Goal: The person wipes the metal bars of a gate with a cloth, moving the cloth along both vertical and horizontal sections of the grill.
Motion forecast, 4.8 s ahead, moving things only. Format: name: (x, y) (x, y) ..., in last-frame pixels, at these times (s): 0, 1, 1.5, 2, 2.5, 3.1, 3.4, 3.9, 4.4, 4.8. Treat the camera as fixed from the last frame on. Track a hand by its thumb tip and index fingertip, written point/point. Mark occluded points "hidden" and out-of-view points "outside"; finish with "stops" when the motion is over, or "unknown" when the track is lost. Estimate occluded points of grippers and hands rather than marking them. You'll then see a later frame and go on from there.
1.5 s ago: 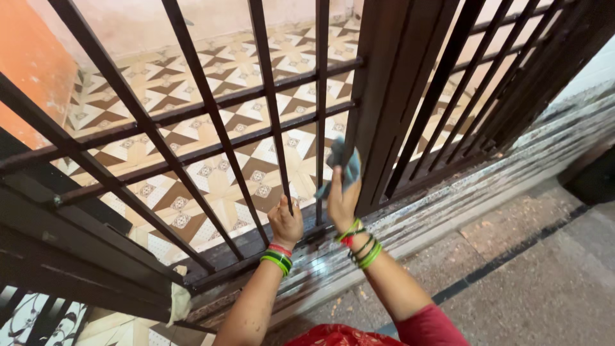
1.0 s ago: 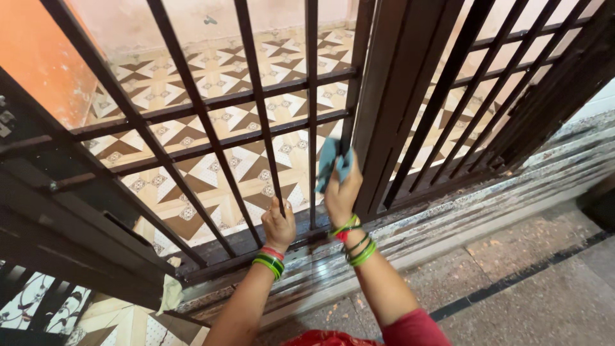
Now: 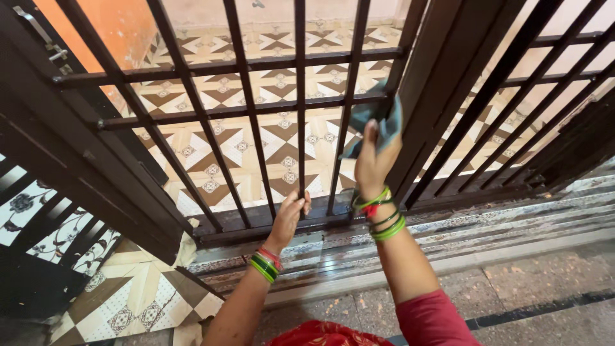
blue cleaning cloth: (373, 122) (331, 133) (310, 202) (293, 138) (289, 205) (290, 148) (297, 161) (292, 218) (251, 147) (257, 189)
left hand: (301, 200)/(309, 199) (289, 198)/(305, 195) (212, 228)/(214, 193) (140, 197)/(180, 166) (170, 190)/(197, 177) (111, 183)/(196, 178) (134, 173)/(201, 178) stops
right hand: (370, 121)/(391, 100) (339, 125)/(332, 133) (315, 200)/(323, 192) (303, 130)/(299, 132) (293, 195)/(291, 200) (299, 145)/(309, 130) (299, 152)/(299, 138) (286, 223)/(299, 207) (255, 131)/(254, 131) (259, 178)/(259, 177)

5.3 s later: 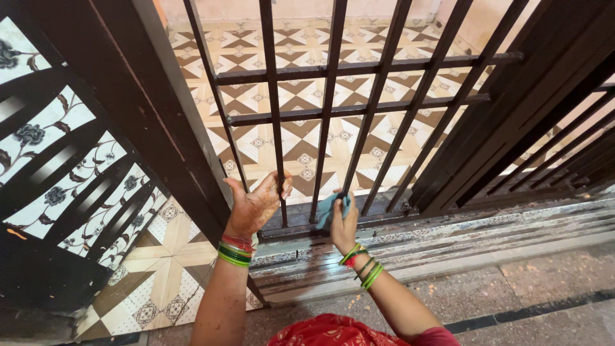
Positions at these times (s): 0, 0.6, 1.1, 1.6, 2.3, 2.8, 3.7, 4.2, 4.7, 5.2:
blue cleaning cloth: (332, 207) (343, 182) (319, 194) (315, 183) (301, 215) (312, 168) (265, 152) (270, 223) (261, 165) (274, 225)
left hand: (224, 175)/(292, 178) (225, 180)/(293, 177) (239, 178)/(296, 177) (241, 182)/(294, 176) (231, 179)/(290, 175) (226, 179)/(290, 173) (231, 199)/(163, 196) (225, 204)/(165, 197) stops
right hand: (339, 197)/(336, 192) (348, 168)/(345, 164) (321, 204)/(325, 184) (320, 169)/(312, 165) (305, 207)/(305, 204) (317, 154)/(313, 154) (280, 145)/(277, 151) (276, 216)/(277, 215) (268, 176)/(285, 146) (254, 240)/(275, 215)

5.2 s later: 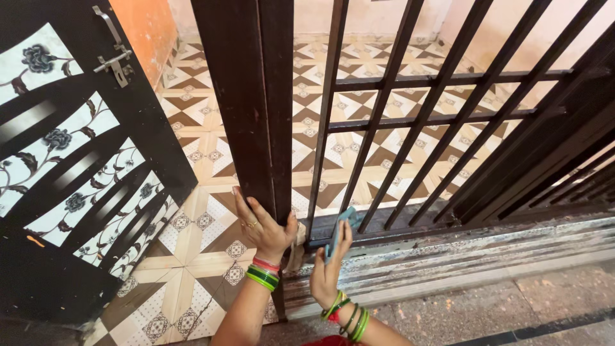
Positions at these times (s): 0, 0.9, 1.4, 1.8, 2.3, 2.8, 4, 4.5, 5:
blue cleaning cloth: (342, 229) (305, 200) (304, 210) (310, 170) (304, 219) (338, 252) (349, 228) (436, 210) (331, 223)
left hand: (292, 210)/(249, 196) (285, 214)/(252, 194) (286, 217)/(252, 196) (286, 217)/(253, 195) (286, 215)/(253, 195) (285, 210)/(252, 191) (285, 198)/(238, 198) stops
right hand: (322, 244)/(342, 219) (303, 196)/(307, 189) (299, 206)/(305, 199) (308, 163)/(310, 155) (306, 237)/(313, 212) (346, 268)/(339, 247) (344, 254)/(339, 237) (419, 224)/(421, 205) (319, 253)/(322, 239)

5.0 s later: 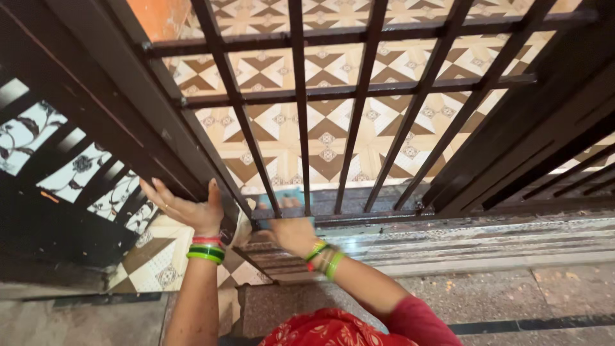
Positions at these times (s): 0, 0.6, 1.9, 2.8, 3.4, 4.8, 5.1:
blue cleaning cloth: (283, 205) (352, 209) (330, 209) (351, 213) (459, 219) (457, 197) (494, 98)
right hand: (262, 235)/(274, 219) (327, 227)/(339, 216) (311, 234)/(314, 217) (341, 228)/(339, 209) (439, 238)/(458, 220) (466, 213)/(459, 190) (496, 105)/(529, 75)

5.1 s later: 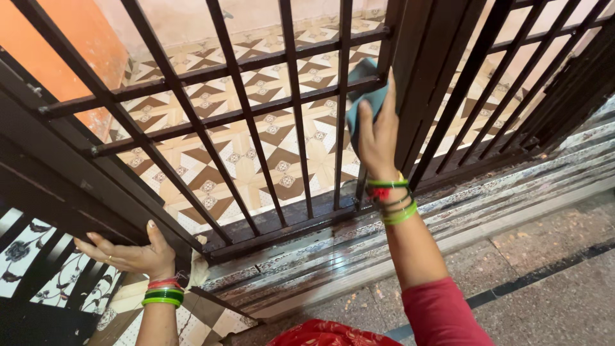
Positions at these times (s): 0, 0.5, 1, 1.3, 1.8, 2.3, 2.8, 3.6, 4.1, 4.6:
blue cleaning cloth: (365, 96) (349, 168) (344, 179) (352, 82) (351, 162) (344, 160) (325, 178) (314, 122) (325, 194) (305, 194)
right hand: (367, 101)/(383, 74) (357, 161)/(357, 157) (352, 171)/(353, 169) (362, 81)/(367, 66) (356, 156)/(358, 149) (346, 169)/(344, 145) (332, 164)/(327, 164) (344, 122)/(337, 115) (336, 189)/(329, 184) (317, 204)/(312, 189)

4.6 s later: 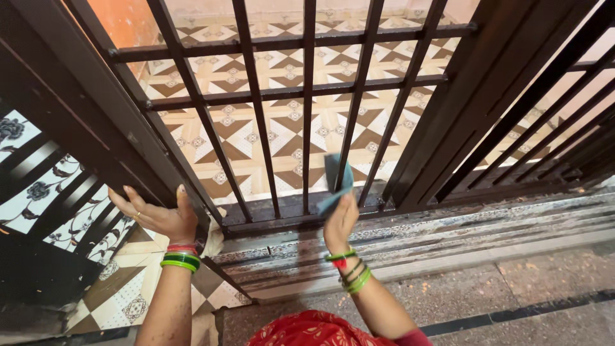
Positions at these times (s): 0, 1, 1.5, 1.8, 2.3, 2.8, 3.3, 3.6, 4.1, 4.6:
blue cleaning cloth: (337, 183) (324, 197) (328, 155) (329, 156) (325, 156) (291, 177) (292, 165) (289, 131) (288, 191) (286, 173)
left hand: (182, 185)/(125, 187) (181, 185)/(125, 186) (177, 191)/(127, 188) (180, 189)/(129, 188) (189, 187)/(128, 189) (183, 182)/(127, 188) (191, 181)/(113, 196) (186, 180)/(116, 193) (186, 181)/(117, 192) (194, 194)/(122, 195)
right hand: (349, 194)/(345, 179) (336, 190)/(334, 184) (345, 146)/(340, 147) (347, 149)/(339, 144) (336, 170)/(328, 158) (303, 174)/(301, 164) (307, 162)/(302, 151) (308, 124)/(302, 117) (300, 188)/(297, 184) (295, 182)/(285, 192)

